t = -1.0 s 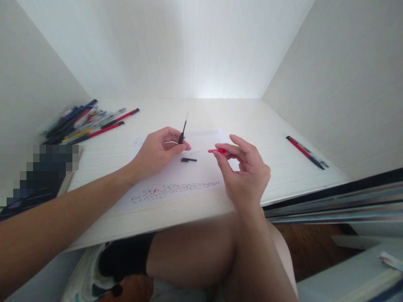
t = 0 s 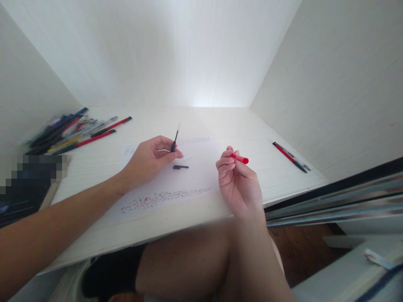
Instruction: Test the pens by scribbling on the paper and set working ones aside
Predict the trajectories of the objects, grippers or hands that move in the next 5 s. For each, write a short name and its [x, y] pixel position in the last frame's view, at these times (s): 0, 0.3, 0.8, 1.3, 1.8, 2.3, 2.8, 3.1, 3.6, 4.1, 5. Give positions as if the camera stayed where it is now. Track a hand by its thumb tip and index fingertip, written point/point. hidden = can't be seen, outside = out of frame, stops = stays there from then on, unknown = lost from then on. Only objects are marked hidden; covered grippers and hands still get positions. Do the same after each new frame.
red pen barrel: [239, 158] [238, 157] [240, 155] [237, 153] [231, 153] [227, 152] [224, 153] [220, 154] [213, 156] [205, 159] [218, 157]
black pen grip with refill: [174, 146] [174, 146] [173, 148] [169, 145] [170, 145] [185, 142] [180, 143] [168, 140] [171, 144] [166, 142] [185, 153]
left hand: [183, 155]/[177, 152] [183, 155]/[177, 152] [182, 156]/[179, 153] [176, 154]/[176, 154] [180, 158]/[170, 157] [184, 157]/[183, 154] [182, 153]/[177, 154] [186, 152]/[169, 150] [189, 156]/[172, 154] [191, 154]/[169, 151] [187, 151]/[177, 164]
right hand: [233, 151]/[230, 148] [234, 151]/[232, 149] [235, 152]/[237, 150] [235, 151]/[236, 151] [229, 151]/[230, 148] [225, 155]/[229, 147] [222, 152]/[225, 149] [228, 151]/[231, 153] [223, 153]/[226, 153] [208, 160]/[212, 158] [216, 159]/[212, 160]

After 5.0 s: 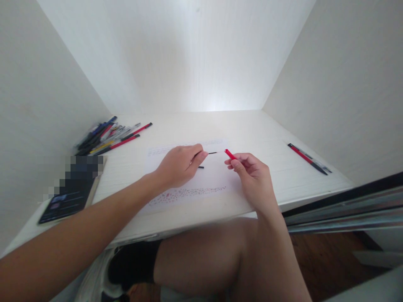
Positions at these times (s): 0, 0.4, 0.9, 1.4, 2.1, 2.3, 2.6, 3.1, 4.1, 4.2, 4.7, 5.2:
red pen barrel: [234, 158] [235, 160] [223, 164] [226, 164] [218, 166] [215, 169] [217, 174] [210, 177] [205, 173] [204, 172] [188, 147] [183, 155]
black pen grip with refill: [203, 154] [201, 157] [204, 161] [206, 154] [205, 153] [204, 152] [204, 150] [201, 153] [200, 150] [199, 149] [176, 128] [175, 136]
left hand: [205, 152]/[195, 164] [206, 157]/[201, 163] [206, 160]/[212, 158] [207, 147]/[203, 154] [203, 145]/[202, 139] [202, 145]/[203, 137] [202, 143]/[203, 135] [202, 138]/[202, 143] [202, 134]/[203, 143] [200, 133]/[202, 142] [183, 123]/[184, 130] [175, 121]/[179, 127]
right hand: [232, 159]/[228, 161] [235, 161]/[229, 158] [226, 166]/[218, 164] [226, 165]/[220, 161] [222, 165]/[217, 179] [217, 168]/[207, 176] [218, 166]/[206, 178] [208, 167]/[202, 177] [203, 167]/[200, 172] [202, 166]/[200, 172] [190, 149]/[188, 155] [180, 152]/[178, 161]

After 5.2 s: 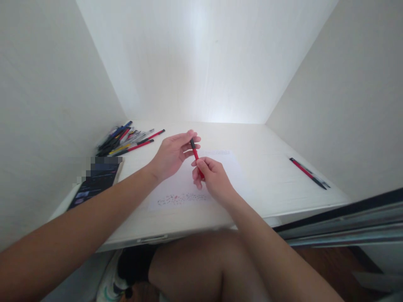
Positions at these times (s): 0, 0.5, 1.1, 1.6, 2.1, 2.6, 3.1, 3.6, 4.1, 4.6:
red pen barrel: [198, 162] [201, 168] [201, 170] [209, 155] [195, 145] [202, 151] [205, 153] [207, 167] [206, 171] [235, 164]
black pen grip with refill: [193, 144] [196, 148] [197, 150] [189, 141] [177, 142] [187, 144] [188, 145] [195, 148] [202, 152] [221, 156]
black pen end cap with clip: [204, 174] [204, 174] [204, 174] [204, 174] [201, 172] [215, 163] [217, 158] [212, 174] [208, 176] [251, 174]
left hand: [194, 132]/[197, 137] [196, 134]/[199, 140] [197, 138]/[198, 144] [205, 147]/[201, 148] [193, 142]/[182, 135] [200, 146]/[195, 144] [203, 147]/[196, 145] [207, 157]/[203, 156] [210, 161]/[209, 160] [213, 161]/[214, 154]
right hand: [195, 159]/[193, 167] [198, 164]/[196, 173] [200, 167]/[198, 178] [215, 156]/[213, 162] [203, 174]/[197, 171] [217, 160]/[217, 161] [215, 161]/[216, 159] [210, 181]/[209, 167] [202, 183]/[201, 167] [235, 155]/[234, 166]

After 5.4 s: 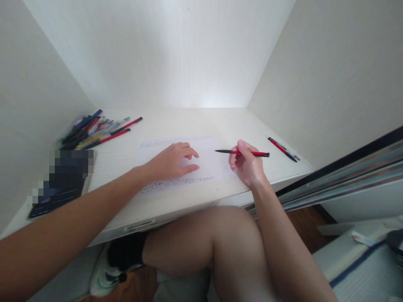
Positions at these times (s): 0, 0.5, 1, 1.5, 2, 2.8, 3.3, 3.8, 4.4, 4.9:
red pen barrel: [249, 154] [237, 160] [228, 166] [227, 166] [226, 166] [228, 164] [211, 129] stops
black pen grip with refill: [225, 151] [213, 172] [204, 176] [203, 176] [203, 176] [204, 172] [196, 137] stops
black pen end cap with clip: [266, 154] [252, 152] [243, 158] [241, 159] [241, 159] [246, 156] [221, 122] stops
right hand: [236, 140]/[232, 150] [212, 164]/[213, 173] [204, 174]/[205, 180] [204, 174]/[204, 180] [204, 173]/[205, 181] [205, 168]/[206, 174] [195, 134]/[196, 137] stops

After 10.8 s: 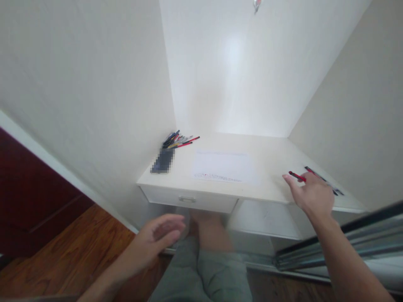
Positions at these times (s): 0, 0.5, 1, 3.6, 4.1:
red pen barrel: [300, 178] [298, 177] [309, 177] [296, 166] [296, 166]
black pen end cap with clip: [292, 174] [289, 170] [299, 169] [289, 160] [289, 160]
right hand: [285, 176]/[297, 181] [290, 175]/[299, 185] [314, 179]/[316, 182] [177, 130]/[174, 130] [165, 178]/[164, 167]

